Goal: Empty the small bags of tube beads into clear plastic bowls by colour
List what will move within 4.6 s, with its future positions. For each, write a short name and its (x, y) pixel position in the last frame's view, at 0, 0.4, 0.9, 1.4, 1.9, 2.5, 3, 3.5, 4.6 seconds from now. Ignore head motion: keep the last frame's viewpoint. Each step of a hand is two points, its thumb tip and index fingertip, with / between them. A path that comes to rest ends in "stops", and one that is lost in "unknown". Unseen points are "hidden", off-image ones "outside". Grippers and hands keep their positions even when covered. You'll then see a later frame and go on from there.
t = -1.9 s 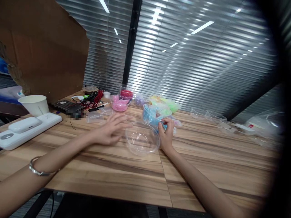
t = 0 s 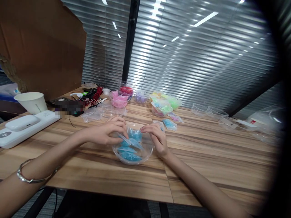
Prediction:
bunch of blue bead bags: (129, 148) (129, 147) (129, 149) (128, 149) (129, 149) (124, 114) (117, 119) (108, 131) (101, 134)
small bag of blue tube beads: (136, 136) (136, 136) (138, 140) (138, 142) (139, 143) (143, 141) (150, 125) (151, 123) (149, 133)
left hand: (123, 142)/(129, 141) (126, 138)/(132, 137) (127, 142)/(133, 141) (127, 144)/(135, 146) (127, 154)/(134, 151) (116, 108)/(118, 111) (114, 110)/(114, 113) (111, 120)/(108, 123) (131, 130)/(134, 128)
right hand: (150, 133)/(141, 134) (144, 135)/(134, 129) (141, 137)/(141, 139) (141, 133)/(136, 138) (139, 140)/(139, 143) (148, 140)/(150, 141) (156, 122)/(156, 125) (158, 120)/(156, 119) (156, 126)/(153, 128)

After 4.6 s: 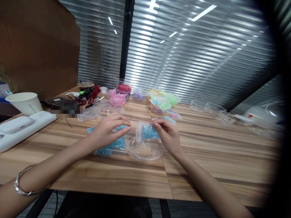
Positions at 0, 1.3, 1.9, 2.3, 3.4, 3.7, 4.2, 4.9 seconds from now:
small bag of blue tube beads: (147, 131) (140, 131) (140, 137) (137, 135) (141, 129) (135, 130) (135, 128) (137, 132)
left hand: (129, 129)/(132, 127) (139, 137)/(135, 142) (136, 138)/(130, 146) (143, 146)/(141, 121) (134, 136)/(136, 124) (124, 130)/(135, 120) (128, 127)/(126, 117) (133, 135)/(139, 125)
right hand: (154, 124)/(151, 126) (140, 140)/(147, 148) (148, 135)/(157, 144) (147, 134)/(153, 148) (151, 128)/(157, 139) (154, 124)/(150, 125) (143, 133)/(142, 131) (143, 132)/(142, 133)

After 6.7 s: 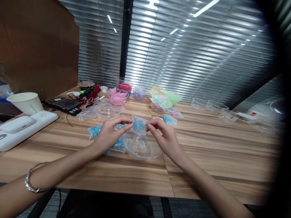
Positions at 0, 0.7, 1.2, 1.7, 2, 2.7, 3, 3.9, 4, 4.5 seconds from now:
small bag of blue tube beads: (139, 126) (139, 133) (136, 127) (140, 124) (141, 124) (102, 114) (97, 111) hidden hidden hidden
small bag of blue tube beads: hidden hidden hidden (121, 128) (121, 128) (121, 128) (121, 128) (125, 118) (128, 114) (138, 122)
left hand: (132, 126)/(133, 124) (134, 132)/(133, 132) (128, 125)/(127, 127) (132, 129)/(132, 130) (133, 129)/(133, 130) (105, 104)/(103, 106) (119, 116)/(119, 117) (120, 115)/(119, 117) (120, 114)/(120, 113) (132, 135)/(131, 135)
right hand: (148, 126)/(146, 128) (146, 131)/(144, 131) (144, 132)/(144, 130) (144, 131)/(146, 132) (145, 130)/(146, 132) (152, 124)/(145, 123) (154, 127)/(147, 125) (156, 123)/(149, 123) (155, 124)/(149, 124) (139, 140)/(138, 132)

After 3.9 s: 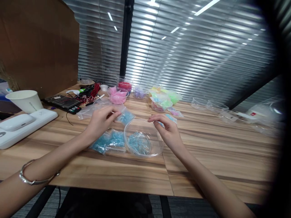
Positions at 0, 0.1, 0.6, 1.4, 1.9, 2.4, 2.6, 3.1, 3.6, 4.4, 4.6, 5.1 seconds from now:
small bag of blue tube beads: (126, 117) (128, 112) (139, 121) (140, 130) (141, 127) (137, 126) (133, 124) (136, 129) (136, 130) (137, 128) (138, 129) (113, 107)
left hand: (121, 113)/(119, 116) (120, 112)/(120, 111) (132, 134)/(131, 134) (135, 141)/(134, 143) (137, 143)/(139, 119) (131, 129)/(132, 112) (129, 126)/(131, 112) (134, 133)/(133, 111) (132, 134)/(131, 111) (134, 141)/(134, 111) (134, 143)/(137, 113) (118, 112)/(112, 97)
right hand: (156, 122)/(149, 122) (155, 123)/(149, 123) (139, 139)/(138, 131) (143, 138)/(148, 147) (146, 132)/(148, 140) (147, 128)/(147, 134) (151, 123)/(147, 119) (139, 140)/(139, 124) (139, 140)/(138, 125) (141, 138)/(140, 120) (141, 139)/(140, 121) (143, 133)/(143, 116)

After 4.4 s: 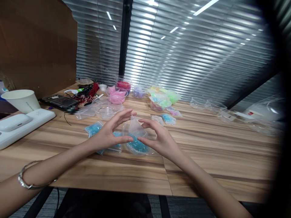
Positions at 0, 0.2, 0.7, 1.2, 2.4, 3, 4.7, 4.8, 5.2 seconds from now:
small bag of blue tube beads: (135, 128) (136, 128) (112, 106) (107, 109) stops
larger bag of blue tube beads: (115, 142) (115, 142) (115, 142) (114, 140) (133, 136) (137, 136) (140, 157) (140, 157) (135, 148)
left hand: (132, 141)/(133, 110) (132, 142)/(135, 113) (116, 112)/(110, 97) (114, 149)/(126, 138) (141, 155)/(142, 121) (135, 156)/(144, 162) unknown
right hand: (139, 138)/(139, 120) (140, 139)/(138, 121) (142, 133)/(141, 116) (146, 128)/(142, 120) (139, 148)/(139, 149) (140, 164)/(145, 162) (141, 151)/(147, 160) (142, 149)/(147, 158) (144, 136)/(147, 145)

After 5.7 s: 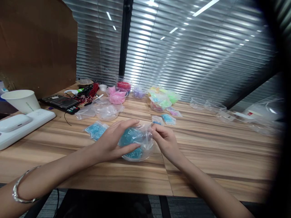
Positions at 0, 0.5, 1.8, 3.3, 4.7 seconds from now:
larger bag of blue tube beads: (135, 137) (137, 130) (133, 133) (136, 130) (135, 130)
left hand: (137, 145)/(139, 121) (130, 138)/(132, 113) (128, 134)/(131, 114) (132, 138)/(135, 123) (130, 130)/(129, 124)
right hand: (149, 129)/(151, 140) (149, 124)/(150, 134) (139, 137)/(138, 120) (150, 128)/(149, 128) (139, 134)/(142, 131)

